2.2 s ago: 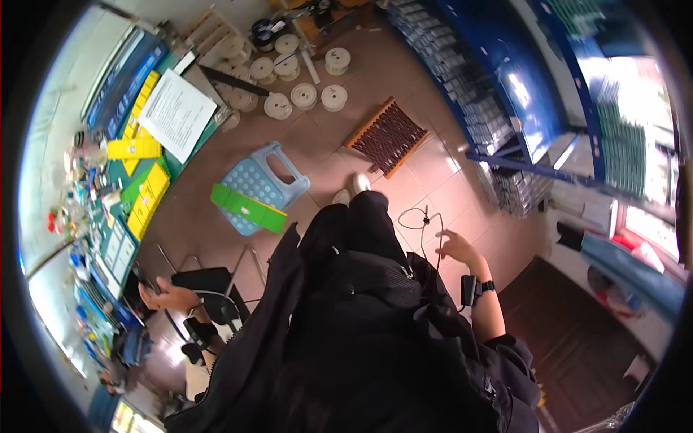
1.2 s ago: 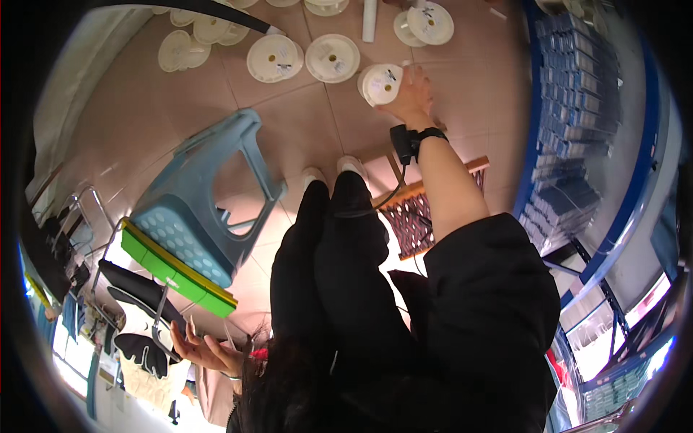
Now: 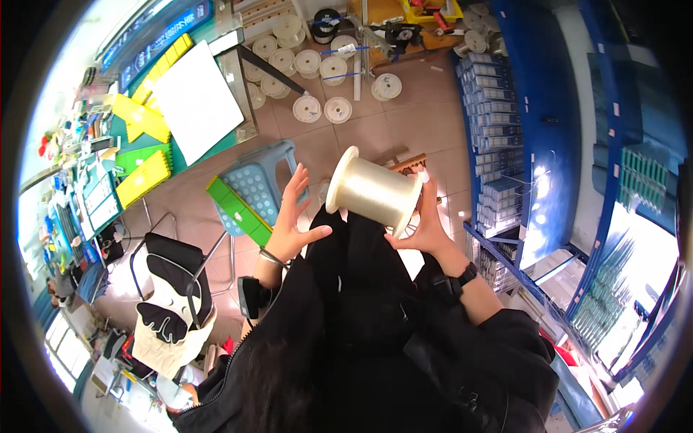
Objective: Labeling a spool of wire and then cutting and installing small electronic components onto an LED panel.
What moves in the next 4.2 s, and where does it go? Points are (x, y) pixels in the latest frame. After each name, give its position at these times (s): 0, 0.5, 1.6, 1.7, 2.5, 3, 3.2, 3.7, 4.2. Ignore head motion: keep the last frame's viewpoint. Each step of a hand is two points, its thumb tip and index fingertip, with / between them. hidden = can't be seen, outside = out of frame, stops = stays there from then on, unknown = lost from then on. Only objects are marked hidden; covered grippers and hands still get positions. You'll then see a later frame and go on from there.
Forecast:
white plastic spool of wire: (375, 192) (324, 257) (320, 220) (322, 207) (330, 257) (309, 215) (301, 230) (326, 228) (325, 219)
black-and-white sticker label: hidden hidden hidden hidden hidden (367, 189) (342, 209) (365, 207) (385, 206)
left hand: (331, 230)/(298, 166) (269, 325)/(281, 197) (299, 289)/(265, 195) (292, 275)/(259, 187) (285, 305)/(295, 222) (242, 269)/(285, 215) (227, 279)/(275, 217) (289, 280)/(305, 216) (271, 256)/(306, 211)
right hand: (387, 235)/(415, 171) (425, 355)/(447, 229) (333, 246)/(345, 233) (329, 284)/(340, 273) (388, 239)/(394, 223) (373, 337)/(372, 329) (413, 305)/(412, 300) (388, 292)/(393, 291) (389, 344)/(392, 341)

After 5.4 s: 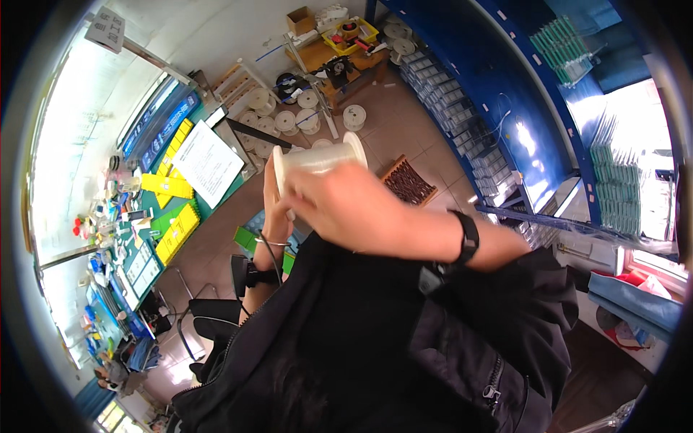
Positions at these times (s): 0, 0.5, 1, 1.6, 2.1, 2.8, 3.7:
white plastic spool of wire: (319, 165) (300, 164) (328, 168) (359, 191) (367, 214) (331, 194) (258, 110)
black-and-white sticker label: hidden (335, 123) (364, 144) (395, 168) (381, 165) (359, 159) (278, 42)
left hand: (298, 195)/(281, 151) (249, 188)/(271, 148) (299, 196)/(292, 151) (307, 196)/(334, 162) (330, 228)/(340, 164) (284, 215)/(300, 172) (193, 149)/(234, 108)
right hand: (292, 197)/(298, 188) (383, 232)/(382, 232) (360, 212)/(370, 206) (421, 247)/(417, 247) (410, 170)/(422, 169) (389, 232)/(400, 231) (338, 181)/(323, 178)

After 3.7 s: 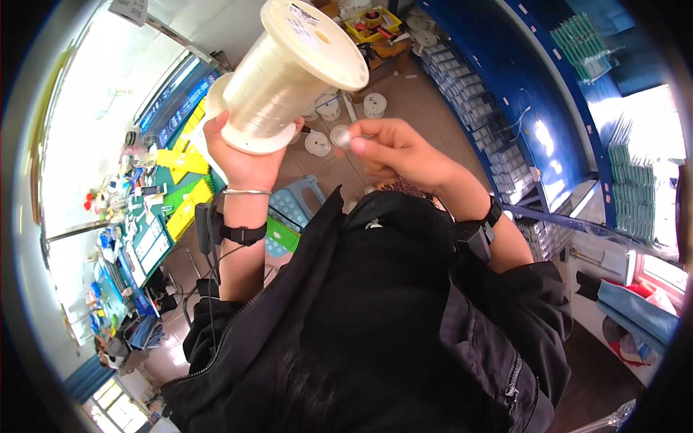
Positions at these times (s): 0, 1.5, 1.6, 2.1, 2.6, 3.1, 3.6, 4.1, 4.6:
white plastic spool of wire: (279, 78) (357, 235) (357, 234) (356, 238) (364, 238) (357, 231) (343, 232) (355, 229) (357, 225)
black-and-white sticker label: (302, 14) (389, 249) (388, 250) (385, 252) (391, 248) (388, 255) (385, 246) (383, 239) (388, 236)
left hand: (211, 111)/(255, 77) (354, 219)/(374, 198) (350, 217)/(374, 194) (365, 220)/(393, 212) (374, 230)/(398, 218) (370, 246)/(387, 221) (362, 226)/(387, 210) (371, 245)/(391, 210) (368, 251)/(396, 208)
right hand: (357, 147)/(341, 145) (380, 202)/(382, 195) (384, 210)/(385, 202) (384, 228)/(395, 223) (399, 228)/(417, 216) (380, 232)/(393, 225) (362, 247)/(368, 250) (372, 281)/(379, 276) (408, 257)/(399, 246)

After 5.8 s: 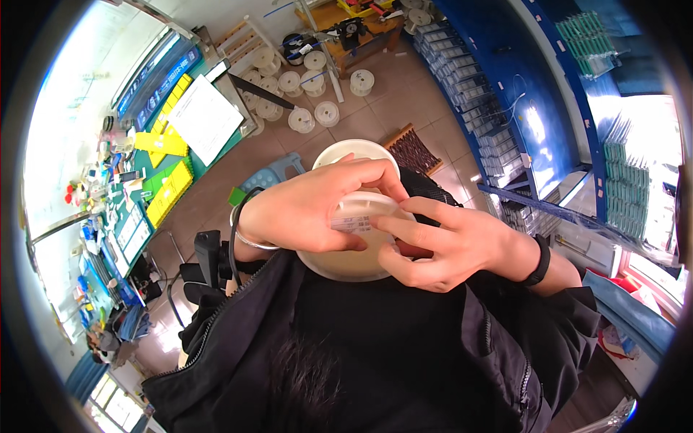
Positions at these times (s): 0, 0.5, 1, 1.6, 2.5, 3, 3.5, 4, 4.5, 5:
white plastic spool of wire: (353, 220) (351, 220) (351, 216) (354, 214) (352, 212) (358, 214) (362, 217) (367, 214) (365, 215) (349, 211)
left hand: (363, 249)/(397, 206) (368, 246)/(419, 178) (364, 249)/(406, 188) (369, 248)/(406, 166) (365, 238)/(406, 135) (367, 244)/(409, 146) (372, 243)/(416, 151) (370, 251)/(417, 137) (368, 246)/(417, 133) (340, 246)/(384, 122)
right hand: (400, 252)/(393, 250) (395, 246)/(391, 241) (391, 245)/(385, 229) (390, 238)/(380, 223) (394, 237)/(387, 227) (401, 245)/(394, 233) (399, 250)/(393, 238) (381, 233)/(403, 179) (376, 231)/(392, 210) (345, 222)/(350, 186)

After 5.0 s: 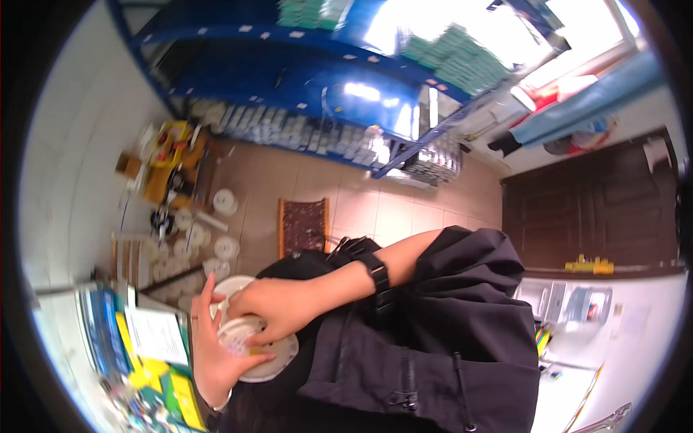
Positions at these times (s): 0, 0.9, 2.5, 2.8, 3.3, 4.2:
black-and-white sticker label: (272, 331) (272, 329) (269, 318) (266, 314) (267, 306) (277, 302)
left hand: (271, 358)/(213, 276) (274, 348)/(247, 278) (265, 323)/(245, 281) (261, 323)/(243, 277) (259, 320)/(241, 273) (260, 332)/(232, 270)
right hand: (256, 345)/(241, 322) (273, 316)/(276, 307) (292, 320)/(276, 319) (290, 318)/(276, 318) (291, 310)/(280, 308) (306, 304)/(299, 300)

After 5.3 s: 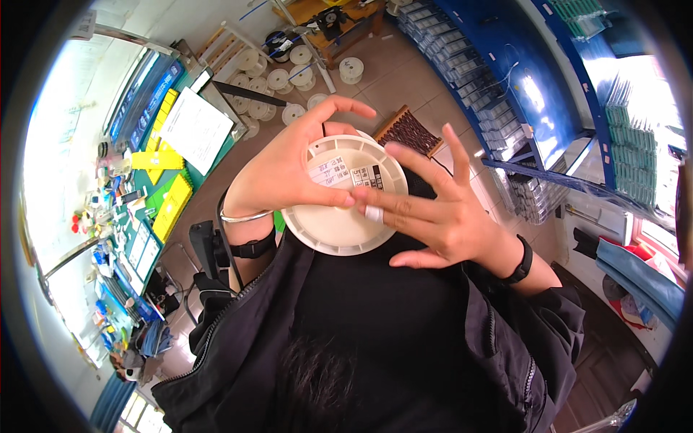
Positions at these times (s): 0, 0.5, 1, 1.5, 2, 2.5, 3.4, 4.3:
white plastic spool of wire: (345, 193) (343, 190) (345, 139) (338, 109) (324, 99) (316, 102) (316, 102) hidden
black-and-white sticker label: (367, 178) (366, 183) (382, 133) (353, 107) (337, 101) hidden hidden hidden
left hand: (358, 207)/(373, 113) (365, 184)/(366, 112) (249, 138)/(274, 123) (214, 280)/(221, 261) (239, 290)/(239, 274) (245, 333)/(242, 322) (344, 403)/(346, 399) (207, 347)/(214, 344)
right hand: (391, 255)/(392, 204) (395, 173)/(393, 154) (394, 118)/(380, 130) (357, 104)/(355, 109) (336, 101)/(335, 103) (343, 125)/(345, 127) (407, 238)/(419, 229) (281, 266)/(291, 272)

